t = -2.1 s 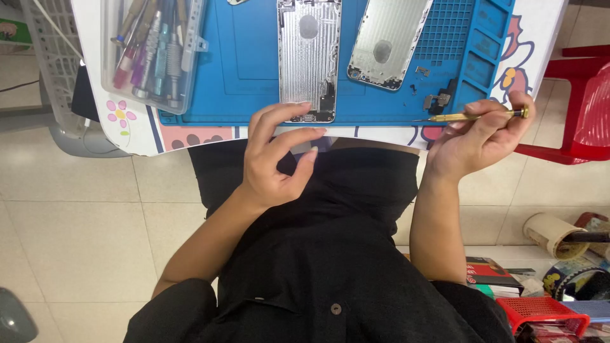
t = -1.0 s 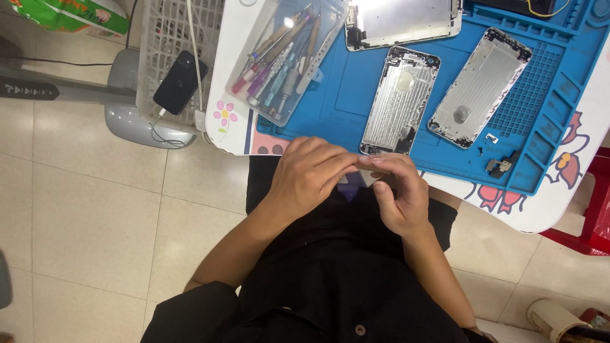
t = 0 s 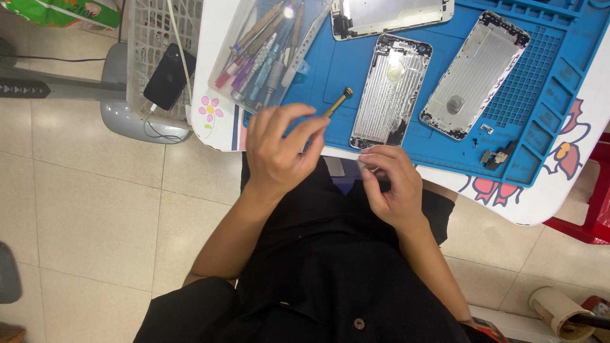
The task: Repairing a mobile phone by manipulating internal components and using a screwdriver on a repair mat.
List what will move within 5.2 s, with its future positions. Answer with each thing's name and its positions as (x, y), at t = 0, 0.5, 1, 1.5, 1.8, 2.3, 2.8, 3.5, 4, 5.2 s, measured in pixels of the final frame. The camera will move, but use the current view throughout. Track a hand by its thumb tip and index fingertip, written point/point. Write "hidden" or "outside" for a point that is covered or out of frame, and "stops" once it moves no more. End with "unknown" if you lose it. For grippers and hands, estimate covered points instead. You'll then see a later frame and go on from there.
gold screwdriver with black cap: (332, 110) (329, 113) (329, 113) (329, 113) (329, 113) (329, 113) (329, 113) (328, 107) (274, 74) (272, 82)
curved metal tweezers: (304, 48) (304, 48) (304, 48) (304, 48) (300, 40) (344, 104) (420, 166) (409, 162) (408, 161) (431, 134)
clear plastic toolbox lid: (266, 46) (246, 44) (165, 27) (169, 10) stops
left hand: (319, 127)/(322, 120) (267, 95)/(272, 83) (190, 49)/(202, 50) (288, 76)/(276, 79) (287, 75)/(273, 83) (314, 129)/(302, 128) (359, 160)/(354, 150) (324, 116)/(326, 93) (279, 78)/(272, 55) (380, 134)/(359, 75)
right hand: (364, 167)/(365, 156) (360, 167)/(358, 159) (362, 169)/(360, 162) (360, 169)/(358, 164) (358, 171)/(357, 165) (358, 177)/(358, 164) (409, 174)/(394, 177) (398, 169)/(389, 170) (397, 168)/(388, 170) (423, 142)/(405, 145)

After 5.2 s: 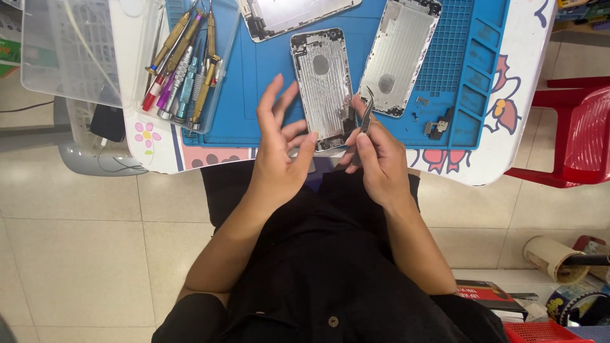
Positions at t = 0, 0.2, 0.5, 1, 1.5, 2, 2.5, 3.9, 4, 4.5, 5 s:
silver phone housing with black components: (324, 90) (325, 89) (331, 93) (338, 142) (330, 148) (317, 135) (342, 162) (342, 155) (343, 155) (342, 153) (341, 151)
curved metal tweezers: (364, 126) (363, 127) (373, 132) (368, 163) (360, 166) (380, 157) (320, 204) (314, 188) stops
small black flex cable part: hidden hidden hidden (334, 183) (327, 195) (318, 183) (322, 202) (320, 196) stops
left hand: (316, 135)/(280, 80) (306, 125)/(264, 68) (303, 136)/(278, 86) (297, 166)/(304, 123) (279, 151)/(333, 119) (265, 134)/(329, 129) (306, 159)/(345, 135) (306, 154)/(340, 131) (307, 154)/(340, 132) (307, 149)/(339, 129) (306, 147)/(338, 126)
right hand: (362, 134)/(347, 139) (362, 135)/(348, 143) (372, 140)/(357, 147) (360, 178)/(348, 182) (358, 181)/(343, 185) (372, 174)/(363, 173) (335, 206)/(325, 192) (323, 189)/(316, 181) (321, 190)/(314, 181) (327, 185)/(318, 178) (322, 187)/(315, 178)

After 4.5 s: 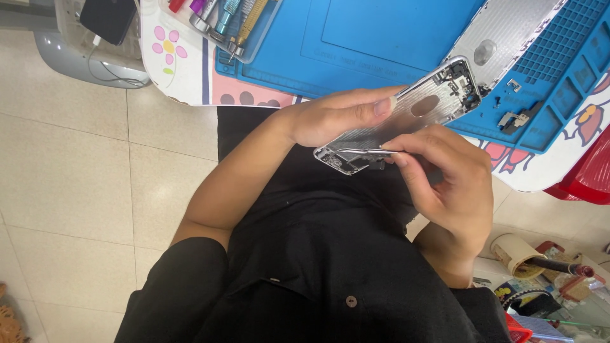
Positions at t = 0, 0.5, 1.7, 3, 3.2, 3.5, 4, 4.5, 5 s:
left hand: (382, 104)/(414, 88) (383, 101)/(414, 84) (394, 99)/(428, 79) (393, 100)/(427, 82) (390, 97)/(425, 84) (393, 96)/(431, 84) (394, 97)/(432, 82) (398, 104)/(432, 90) (396, 100)/(435, 94)
right hand: (396, 154)/(390, 143) (387, 155)/(383, 143) (365, 164)/(372, 145) (377, 152)/(378, 141) (374, 156)/(376, 144) (371, 154)/(373, 137) (370, 157)/(373, 142) (360, 159)/(361, 143) (366, 158)/(368, 145)

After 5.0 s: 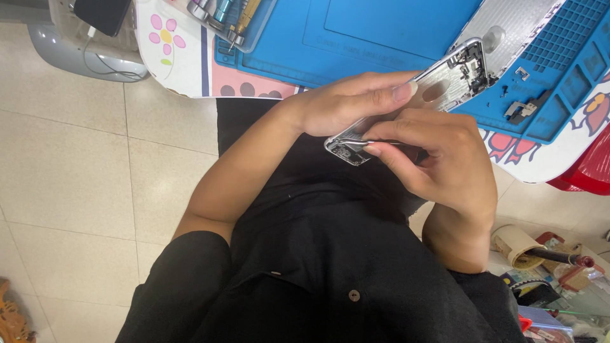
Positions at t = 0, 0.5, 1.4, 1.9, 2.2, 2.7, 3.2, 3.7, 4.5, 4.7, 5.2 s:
silver phone housing with black components: (410, 104) (411, 103) (410, 103) (411, 99) (411, 101) (410, 101) (408, 101) (408, 97) (407, 96) stops
curved metal tweezers: (383, 143) (387, 140) (384, 143) (384, 144) (386, 144) (385, 142) (381, 145) (384, 143) (424, 136) (432, 139) (485, 131)
small black flex cable part: (356, 152) (358, 151) (356, 152) (356, 149) (357, 150) (355, 150) (353, 149) (357, 146) (382, 135) (388, 139) (437, 140)
left hand: (402, 89)/(440, 85) (403, 91)/(440, 88) (405, 87)/(440, 81) (403, 84)/(438, 72) (404, 88)/(440, 76) (403, 87)/(438, 74) (402, 86)/(436, 78) (400, 81)/(433, 74) (398, 72)/(435, 90) (387, 64)/(421, 76) (403, 87)/(427, 65)
right hand: (371, 150)/(373, 137) (376, 147)/(379, 134) (371, 147)/(375, 131) (369, 147)/(372, 136) (372, 146)/(373, 135) (374, 142)/(376, 131) (368, 148)/(369, 135) (372, 141)/(372, 133) (409, 128)/(411, 117) (422, 135)/(423, 129) (488, 143)/(477, 123)

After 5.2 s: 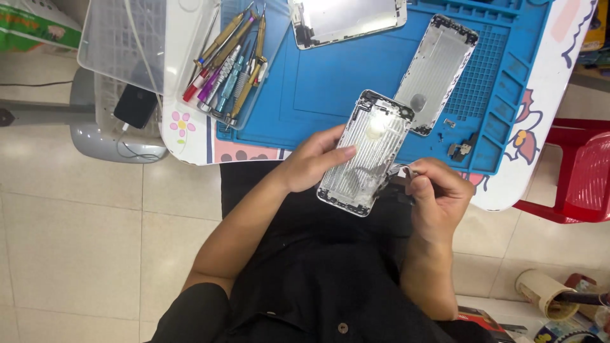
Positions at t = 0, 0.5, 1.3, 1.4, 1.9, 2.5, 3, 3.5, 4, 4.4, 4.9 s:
silver phone housing with black components: (366, 152) (345, 67) (328, 6) (331, 8) (328, 28) stops
curved metal tweezers: (413, 172) (395, 153) (384, 155) (384, 156) (389, 156) (448, 151) (500, 149) (500, 144) stops
small black flex cable part: (386, 183) (377, 167) (369, 158) (367, 159) (373, 157) (399, 161) (391, 157) (392, 153) (396, 155) (572, 258) hidden
left hand: (353, 149)/(372, 133) (333, 84)/(329, 42) (321, 15)/outside (323, 16)/outside (382, 148)/(391, 117) (395, 152)/(391, 146) (383, 149)/(384, 142) (384, 144)/(385, 137) (387, 159)/(390, 150) (389, 163)/(392, 158) (402, 158)/(403, 155)
right hand: (419, 180)/(413, 168) (407, 159)/(404, 149) (388, 153)/(386, 145) (386, 153)/(385, 143) (391, 151)/(391, 143) (463, 156)/(466, 140) (501, 152)/(519, 132) (488, 149)/(511, 134) (392, 158)/(398, 148) (560, 214)/(546, 213) (608, 264)/(591, 259)

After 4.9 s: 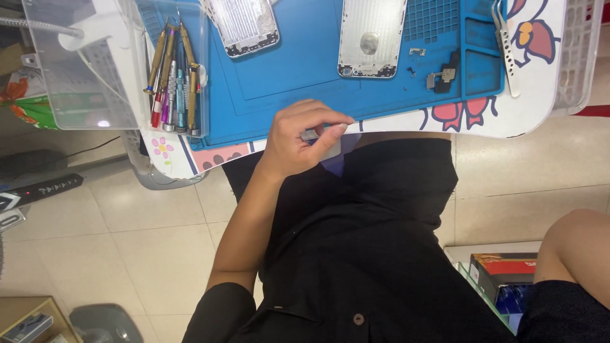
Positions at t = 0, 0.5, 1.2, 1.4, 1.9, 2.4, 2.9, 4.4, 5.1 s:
bare silver phone housing: (372, 19) (372, 19) (372, 19) (372, 19) (386, 14) (377, 9) (294, 95) (326, 193) (303, 111)
small black flex cable part: hidden hidden hidden (499, 153) (406, 143) (390, 148) (368, 165) (361, 200) (377, 209)
left hand: (343, 127)/(347, 121) (347, 126)/(351, 123) (385, 63)/(372, 29) (386, 58)/outside (407, 23)/outside (389, 27)/outside (277, 87)/(269, 40) (348, 242)/(331, 168) (240, 161)/(305, 126)
right hand: outside (520, 176)/(509, 174) outside (557, 144)/(528, 143) (427, 127)/(417, 128) (405, 135)/(397, 134) (381, 160)/(373, 156) (365, 186)/(357, 188) (384, 199)/(378, 196)

